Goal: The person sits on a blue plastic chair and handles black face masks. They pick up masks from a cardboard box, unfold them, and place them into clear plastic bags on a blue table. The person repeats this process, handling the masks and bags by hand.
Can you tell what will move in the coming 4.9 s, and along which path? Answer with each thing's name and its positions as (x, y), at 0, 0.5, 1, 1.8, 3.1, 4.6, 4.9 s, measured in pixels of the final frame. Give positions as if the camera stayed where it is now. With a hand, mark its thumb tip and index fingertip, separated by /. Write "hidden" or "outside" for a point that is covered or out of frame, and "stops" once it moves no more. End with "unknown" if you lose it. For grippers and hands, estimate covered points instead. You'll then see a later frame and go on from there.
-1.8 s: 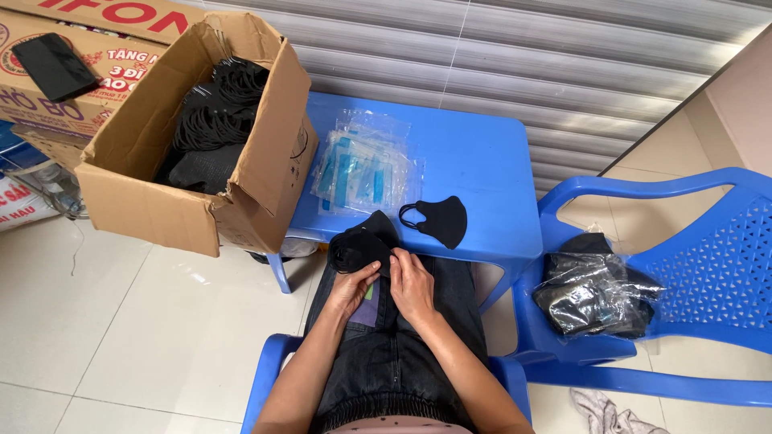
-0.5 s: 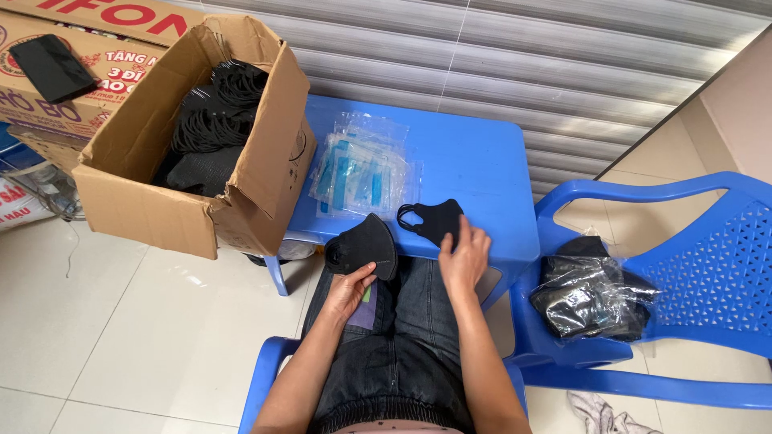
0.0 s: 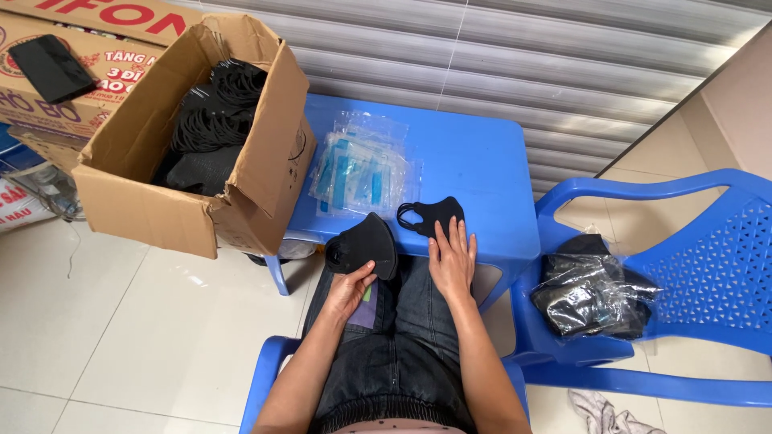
right hand: (431, 239)/(436, 221) (429, 239)/(438, 221) (388, 256)/(393, 228) (385, 262)/(382, 254) (455, 230)/(464, 220) (407, 240)/(401, 231) (393, 248)/(395, 223)

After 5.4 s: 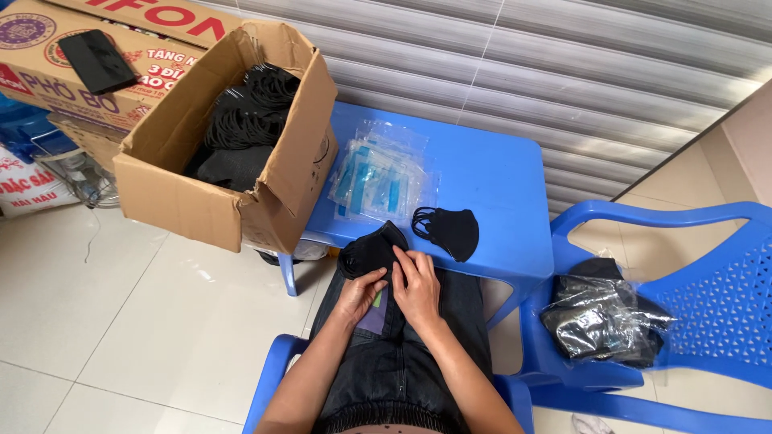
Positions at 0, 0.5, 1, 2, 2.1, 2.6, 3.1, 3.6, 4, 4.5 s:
left hand: (386, 272)/(378, 263) (384, 270)/(377, 259) (384, 270)/(376, 259) (383, 271)/(374, 259) (383, 272)/(375, 260) (383, 271)/(375, 258) (385, 264)/(374, 250) (389, 266)/(376, 249) (387, 261)/(376, 246) (390, 258)/(377, 242)
right hand: (396, 264)/(393, 245) (389, 270)/(388, 261) (418, 248)/(414, 244) (465, 247)/(481, 235) (464, 248)/(477, 235) (463, 247)/(471, 236) (436, 255)/(436, 243) (394, 242)/(396, 224) (397, 262)/(397, 255) (414, 249)/(412, 242)

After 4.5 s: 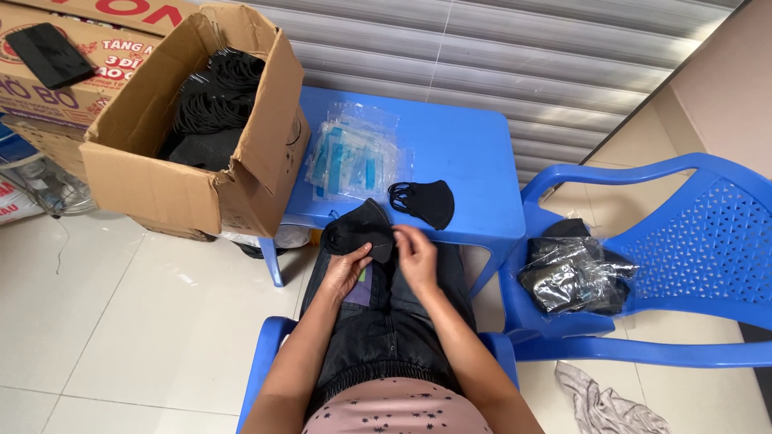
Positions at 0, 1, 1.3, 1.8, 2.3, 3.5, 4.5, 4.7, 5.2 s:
right hand: (397, 230)/(394, 224) (440, 215)/(451, 205) (439, 218)/(450, 205) (380, 246)/(399, 221) (387, 243)/(398, 218) (383, 245)/(382, 237) (434, 215)/(449, 205) (435, 218)/(455, 202) (434, 218)/(446, 204)

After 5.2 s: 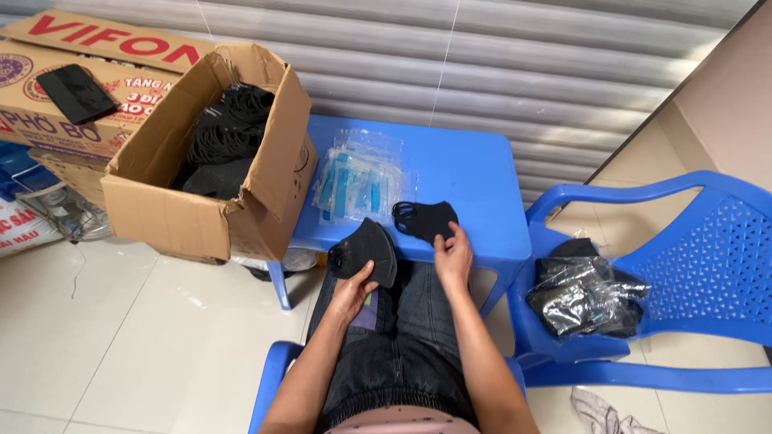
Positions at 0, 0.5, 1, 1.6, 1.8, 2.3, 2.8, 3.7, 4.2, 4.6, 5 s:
stack of black face masks: (365, 252) (368, 252) (369, 263) (367, 260) (366, 259) (366, 258) (364, 259) (367, 259) (367, 268) (366, 267) (363, 263)
black face mask: hidden hidden hidden hidden (417, 225) (433, 224) stops
left hand: (375, 262)/(366, 255) (382, 271)/(367, 256) (388, 280)/(372, 262) (382, 274)/(369, 260) (377, 273)/(365, 259) (377, 271)/(367, 259) (376, 270)/(366, 257) (379, 278)/(367, 262) (387, 286)/(371, 267) (382, 284)/(368, 268) (379, 279)/(366, 262)
right hand: (439, 237)/(450, 223) (389, 263)/(398, 244) (386, 250)/(386, 241) (395, 262)/(390, 257) (422, 240)/(427, 238) (446, 237)/(457, 229) (444, 241)/(459, 227) (390, 271)/(401, 249) (382, 254)/(381, 237) (387, 264)/(388, 255) (390, 271)/(386, 265)

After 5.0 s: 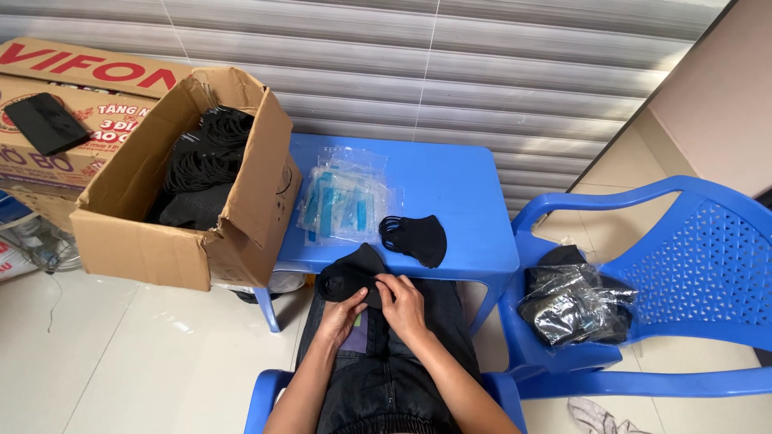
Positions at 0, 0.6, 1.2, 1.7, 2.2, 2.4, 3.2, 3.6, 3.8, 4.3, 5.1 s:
right hand: (379, 282)/(375, 276) (433, 244)/(441, 239) (432, 246)/(444, 235) (431, 247)/(439, 235) (411, 249)/(416, 239) (378, 269)/(389, 247) (376, 256)/(372, 246) (376, 273)/(379, 263) (378, 276)/(376, 268) (419, 237)/(426, 231) (428, 243)/(441, 228)

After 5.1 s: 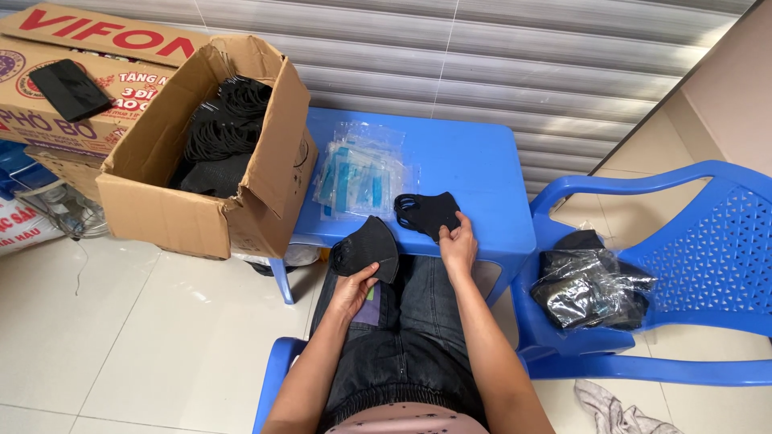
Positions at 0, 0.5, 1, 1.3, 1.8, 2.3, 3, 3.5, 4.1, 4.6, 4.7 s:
right hand: (444, 228)/(457, 213) (443, 228)/(449, 216) (400, 247)/(408, 232) (399, 256)/(406, 233) (391, 240)/(390, 220) (394, 254)/(394, 243) (439, 221)/(448, 214) (445, 227)/(457, 211) (443, 230)/(452, 215) (388, 240)/(392, 222) (388, 240)/(390, 224)

